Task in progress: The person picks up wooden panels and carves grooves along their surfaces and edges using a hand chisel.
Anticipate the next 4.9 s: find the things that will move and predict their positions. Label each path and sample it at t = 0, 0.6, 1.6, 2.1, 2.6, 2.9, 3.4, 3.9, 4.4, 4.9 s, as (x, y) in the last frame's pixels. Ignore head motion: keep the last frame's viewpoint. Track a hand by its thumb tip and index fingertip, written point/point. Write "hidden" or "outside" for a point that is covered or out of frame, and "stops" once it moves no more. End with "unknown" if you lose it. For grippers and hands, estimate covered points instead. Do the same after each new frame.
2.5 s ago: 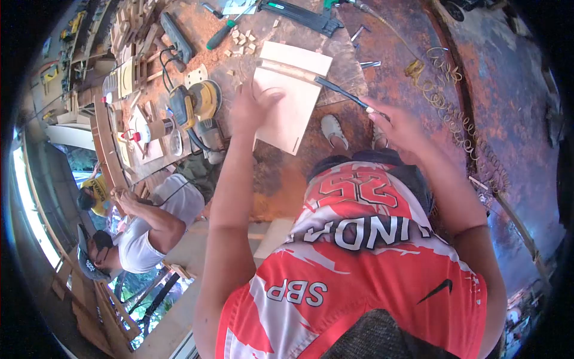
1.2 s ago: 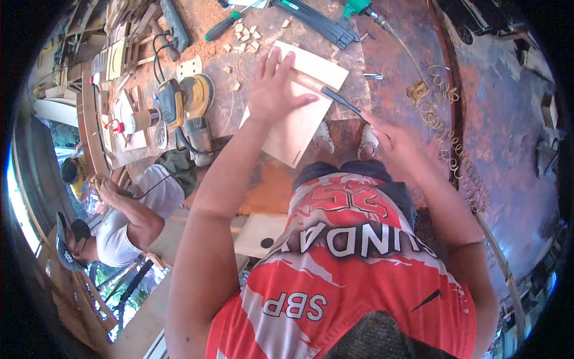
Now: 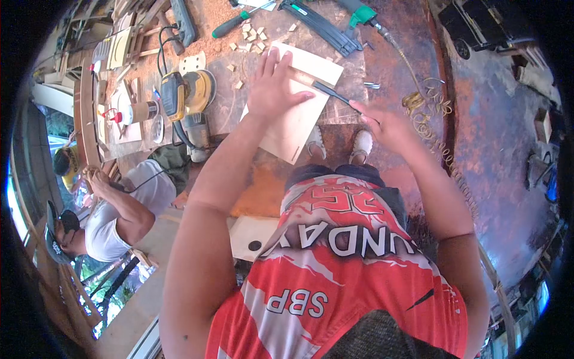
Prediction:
light wooden panel with groove and circular recess: (291, 101) (290, 99) (290, 97) (292, 98) (302, 116) (309, 110) (314, 101) (312, 100) (324, 101) (319, 106)
hand chisel with dark blade: (348, 101) (346, 97) (345, 88) (357, 77) (340, 59) (330, 50) (337, 68) (381, 64) (393, 79) (419, 10)
left hand: (310, 93)/(287, 51) (307, 90)/(283, 49) (313, 90)/(280, 51) (273, 107)/(255, 103) (289, 130)/(279, 131) (296, 126)/(290, 133) (305, 121)/(302, 134) (334, 120)/(345, 120) (280, 110)/(263, 109) (258, 139)/(245, 131)
right hand: (366, 119)/(353, 102) (363, 111)/(349, 96) (362, 100)/(350, 86) (373, 86)/(361, 72) (367, 84)/(362, 68) (345, 59)/(335, 49) (352, 82)/(339, 72) (398, 84)/(387, 71) (398, 96)/(392, 84) (415, 31)/(401, 19)

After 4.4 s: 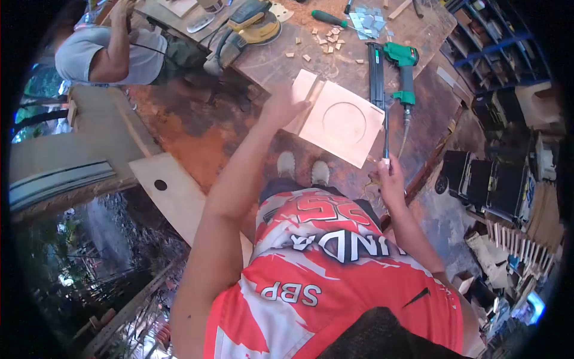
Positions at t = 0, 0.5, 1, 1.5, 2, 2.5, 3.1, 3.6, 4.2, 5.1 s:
light wooden panel with groove and circular recess: (334, 118) (343, 112) (322, 104) (325, 105) (315, 104) (307, 90) stops
hand chisel with dark blade: (387, 148) (447, 121) (397, 112) (341, 138) (334, 127) (316, 78) (314, 66) (302, 65) (301, 81) (302, 92)
left hand: (303, 95)/(292, 84) (288, 92)/(288, 79) (283, 94)/(293, 97) (288, 100)/(296, 102) (286, 81)/(289, 86) (287, 73)/(272, 73) (289, 59)/(293, 48) (290, 60)/(295, 50) stops
right hand: (380, 160)/(382, 151) (434, 128)/(432, 117) (389, 118)/(391, 112) (348, 155)/(355, 140) (350, 149)/(350, 129) (328, 81)/(331, 77) (322, 64)/(323, 60) (308, 61)/(312, 61) (313, 79)/(314, 80) (310, 94)/(310, 89)

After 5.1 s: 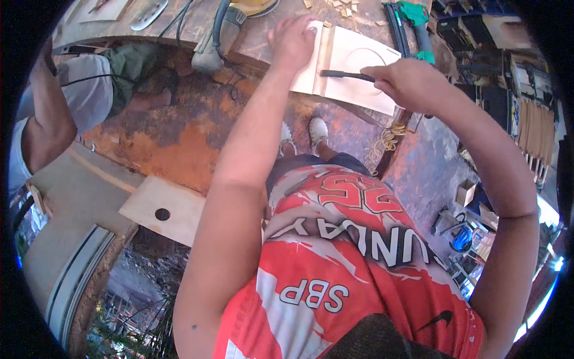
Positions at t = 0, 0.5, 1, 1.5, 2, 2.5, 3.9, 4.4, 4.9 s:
light wooden panel with groove and circular recess: (343, 66) (344, 65) (345, 66) (347, 64) (346, 64) (348, 65) (343, 78) (335, 78) (323, 50)
hand chisel with dark blade: (362, 76) (361, 85) (361, 90) (360, 98) (363, 93) (366, 92) (363, 134) (367, 133) (371, 140)
left hand: (309, 29)/(313, 17) (310, 29)/(312, 16) (311, 29)/(313, 16) (311, 29)/(315, 16) (310, 29)/(314, 16) (311, 29)/(315, 16) (301, 47)/(290, 50) (282, 62)/(276, 68) (282, 26)/(273, 28)
right hand: (380, 81)/(370, 71) (377, 90)/(367, 80) (382, 93)/(371, 86) (377, 104)/(366, 92) (375, 97)/(364, 87) (379, 93)/(368, 84) (370, 155)/(369, 132) (376, 160)/(375, 136) (379, 168)/(380, 145)

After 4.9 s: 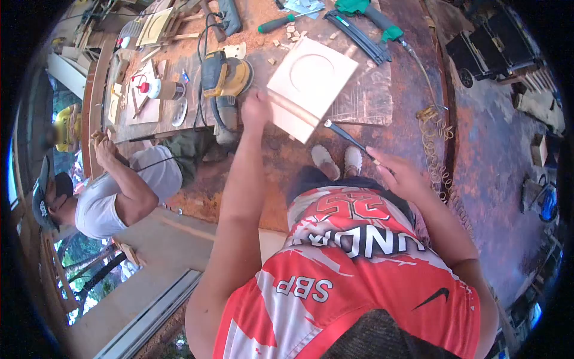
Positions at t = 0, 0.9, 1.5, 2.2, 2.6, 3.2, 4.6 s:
light wooden panel with groove and circular recess: (305, 88) (306, 84) (307, 86) (305, 85) (302, 85) (355, 135) (330, 96)
hand chisel with dark blade: (361, 146) (342, 121) (325, 115) (323, 114) (374, 145) (414, 141) (377, 100)
left hand: (263, 89)/(261, 92) (273, 99)/(276, 79) (270, 99)/(274, 79) (273, 99)/(276, 79) (287, 71)/(278, 67) (296, 148)/(293, 139) (330, 75)/(324, 57)
right hand: (380, 168)/(370, 146) (363, 134)/(349, 119) (347, 129)/(333, 114) (344, 127)/(328, 112) (372, 166)/(378, 155) (409, 155)/(411, 154) (397, 106)/(388, 93)

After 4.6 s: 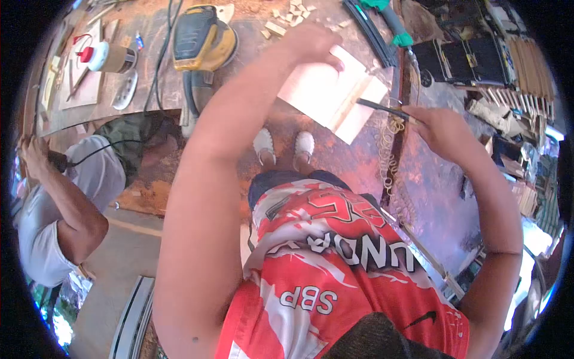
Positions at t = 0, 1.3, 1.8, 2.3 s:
light wooden panel with groove and circular recess: (332, 90) (326, 88) (319, 83) (317, 83)
hand chisel with dark blade: (396, 112) (403, 103) (387, 86) (385, 89)
left hand: (340, 67)/(334, 45) (333, 70)/(315, 51) (333, 59)/(325, 41) (335, 63)/(324, 45)
right hand: (419, 125)/(410, 108) (425, 105)/(413, 97) (410, 90)/(392, 83) (417, 97)/(394, 86)

